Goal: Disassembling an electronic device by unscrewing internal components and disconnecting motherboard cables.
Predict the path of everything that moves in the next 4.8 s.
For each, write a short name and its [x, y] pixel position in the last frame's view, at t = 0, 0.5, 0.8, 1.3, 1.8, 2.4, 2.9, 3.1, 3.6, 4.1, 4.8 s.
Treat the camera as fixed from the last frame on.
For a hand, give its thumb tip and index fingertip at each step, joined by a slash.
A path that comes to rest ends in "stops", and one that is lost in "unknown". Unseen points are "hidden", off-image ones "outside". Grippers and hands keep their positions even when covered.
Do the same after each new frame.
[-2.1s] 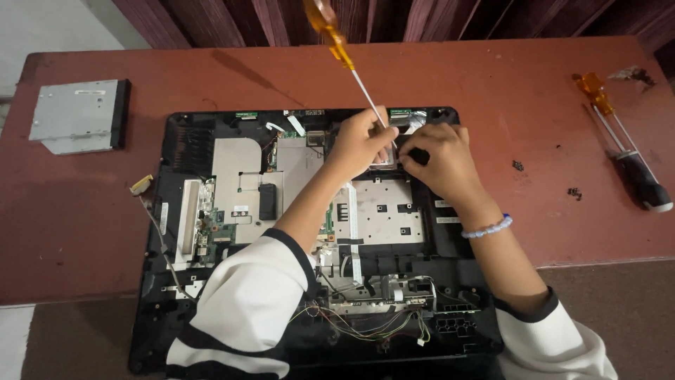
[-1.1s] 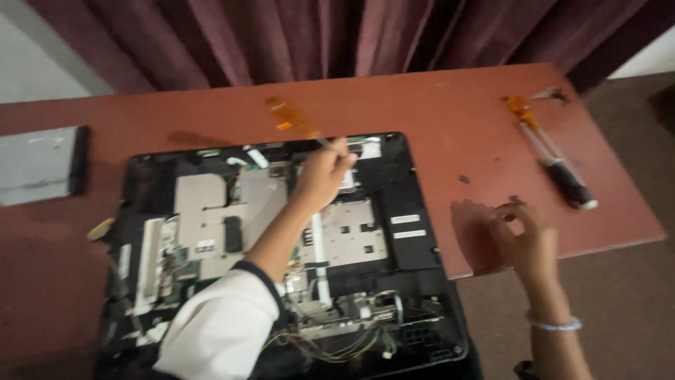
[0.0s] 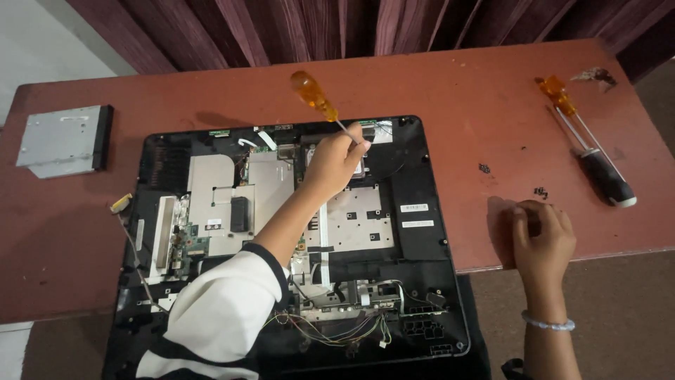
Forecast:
long screwdriver with orange handle: [333, 117] [355, 100] [349, 91] [360, 92] [363, 103] [382, 94] [374, 96] [383, 89] [386, 88] [373, 83] [322, 72]
left hand: [368, 143]/[357, 151] [372, 145]/[362, 147] [380, 145]/[364, 148] [374, 146]/[364, 148] [354, 145]/[357, 140] [368, 141]/[370, 136] [370, 140]/[362, 141] [366, 143]/[363, 143] [372, 139]/[366, 140] [369, 135]/[366, 132] [356, 119]/[348, 132]
right hand: [523, 211]/[522, 210] [521, 212]/[526, 205] [528, 208]/[529, 194] [364, 116]/[368, 104] [374, 116]/[377, 100] [371, 110]/[369, 107] [364, 114]/[365, 111] [371, 109]/[366, 109] [373, 113]/[370, 109] [371, 113]/[363, 102] [386, 125]/[386, 117]

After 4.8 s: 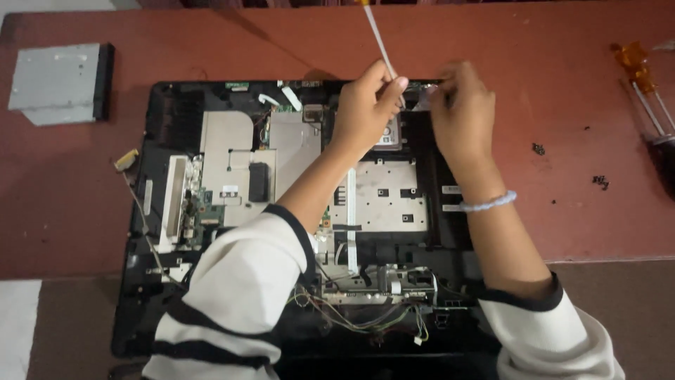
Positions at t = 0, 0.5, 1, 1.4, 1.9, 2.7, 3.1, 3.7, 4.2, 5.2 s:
long screwdriver with orange handle: [370, 16] [357, 11] [365, 26] [383, 65] [361, 37] outside outside outside outside outside
silver laptop hard drive: [386, 132] [386, 132] [386, 132] [386, 132] [386, 132] [366, 129] [368, 125] [367, 123] [372, 124] [421, 89]
left hand: [406, 81]/[393, 97] [398, 75]/[386, 94] [401, 79]/[390, 95] [404, 82]/[396, 91] [400, 77]/[390, 91] [286, 29]/[293, 45] [299, 27]/[298, 53] [274, 32]/[280, 52] [261, 39]/[272, 49] outside
right hand: [435, 91]/[436, 81] [408, 122]/[409, 130] [517, 137]/[524, 131] [569, 211]/[571, 209] [570, 204]/[563, 200] [388, 123]/[403, 135] [383, 112]/[409, 134] [391, 104]/[407, 125] [391, 112]/[406, 126] [444, 87]/[442, 66]

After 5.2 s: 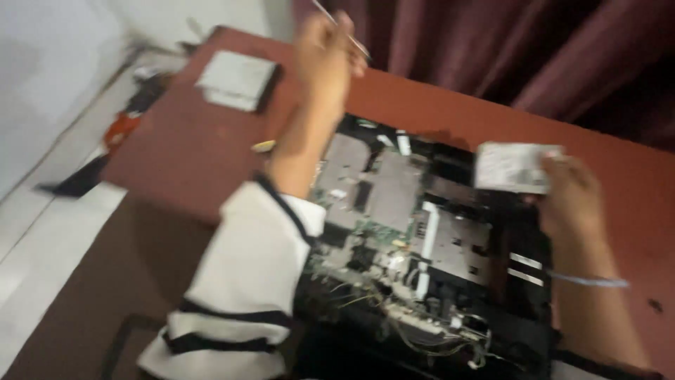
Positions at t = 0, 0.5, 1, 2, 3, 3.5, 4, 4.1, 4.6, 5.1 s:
long screwdriver with orange handle: [322, 9] [100, 238] outside [154, 270] [190, 285] [196, 282] [151, 276] [151, 268] [141, 289] [77, 302]
silver laptop hard drive: [515, 168] [261, 119] [198, 121] stops
right hand: [534, 173]/[537, 157] [278, 113]/[276, 106] [210, 118]/[241, 97] outside/[486, 349] outside/[484, 366] outside/[480, 361] [475, 373]/[483, 339] [476, 375]/[484, 341] outside/[479, 374] outside

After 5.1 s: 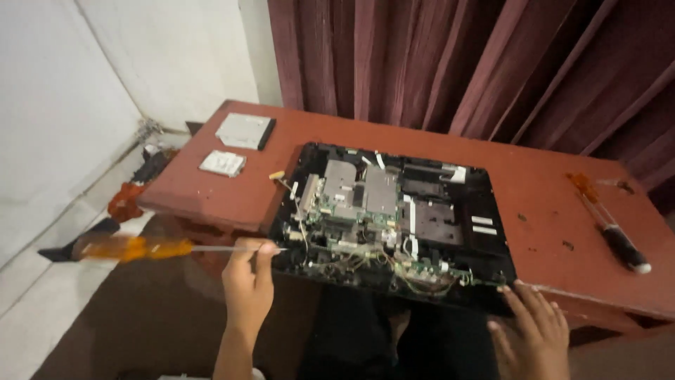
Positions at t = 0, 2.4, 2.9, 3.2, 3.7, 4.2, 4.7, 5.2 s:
long screwdriver with orange handle: [192, 248] hidden [291, 232] [284, 200] [359, 162] [335, 155] [339, 158] [347, 163]

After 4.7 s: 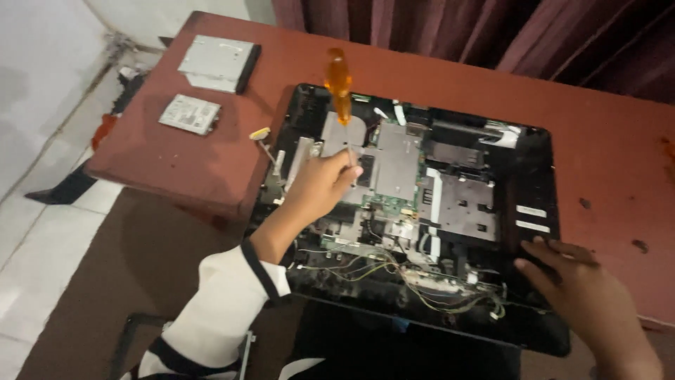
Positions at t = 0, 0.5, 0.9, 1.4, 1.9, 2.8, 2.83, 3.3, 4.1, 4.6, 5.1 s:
long screwdriver with orange handle: [344, 120] [356, 129] [374, 128] [368, 124] [378, 125] [345, 121] [346, 115] [342, 120] [337, 108] [363, 110] [358, 105]
left hand: [359, 169]/[348, 177] [365, 171]/[349, 181] [363, 173]/[361, 165] [364, 158]/[369, 159] [373, 158]/[359, 158] [369, 133]/[366, 97] [371, 128]/[369, 110] [369, 128]/[365, 108] [351, 119]/[347, 117] [372, 129]/[357, 124] [370, 129]/[362, 121]
right hand: [520, 269]/[526, 247] [526, 260]/[532, 233] [360, 91]/[411, 56] [383, 98]/[337, 61] [365, 61]/[412, 81] [363, 105]/[333, 99] [371, 103]/[330, 96] [355, 97]/[355, 103] [323, 113]/[323, 56] [351, 127]/[355, 85] [334, 126]/[339, 84]

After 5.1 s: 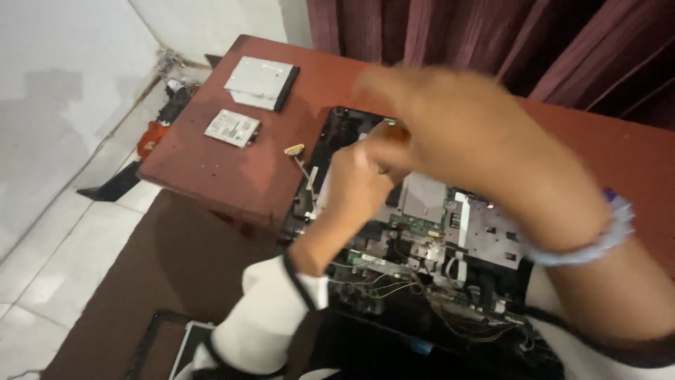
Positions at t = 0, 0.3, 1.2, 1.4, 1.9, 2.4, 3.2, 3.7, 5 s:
long screwdriver with orange handle: [394, 137] [393, 155] [382, 158] [382, 170] [383, 150] [403, 154] [416, 173] [422, 172] [415, 165]
left hand: [403, 159]/[395, 151] [401, 170]/[405, 158] [410, 166]/[391, 143] [386, 188]/[387, 176] [397, 178]/[387, 176] [416, 176]/[397, 190] [415, 198]/[404, 194] [421, 195]/[404, 190] [420, 196]/[401, 197]
right hand: [373, 157]/[380, 120] [409, 151]/[371, 122] [376, 131]/[415, 124] [378, 146]/[382, 156] [451, 163]/[449, 107] [434, 216]/[437, 169] [427, 160]/[420, 161] [478, 151]/[421, 151] [422, 135]/[447, 116]

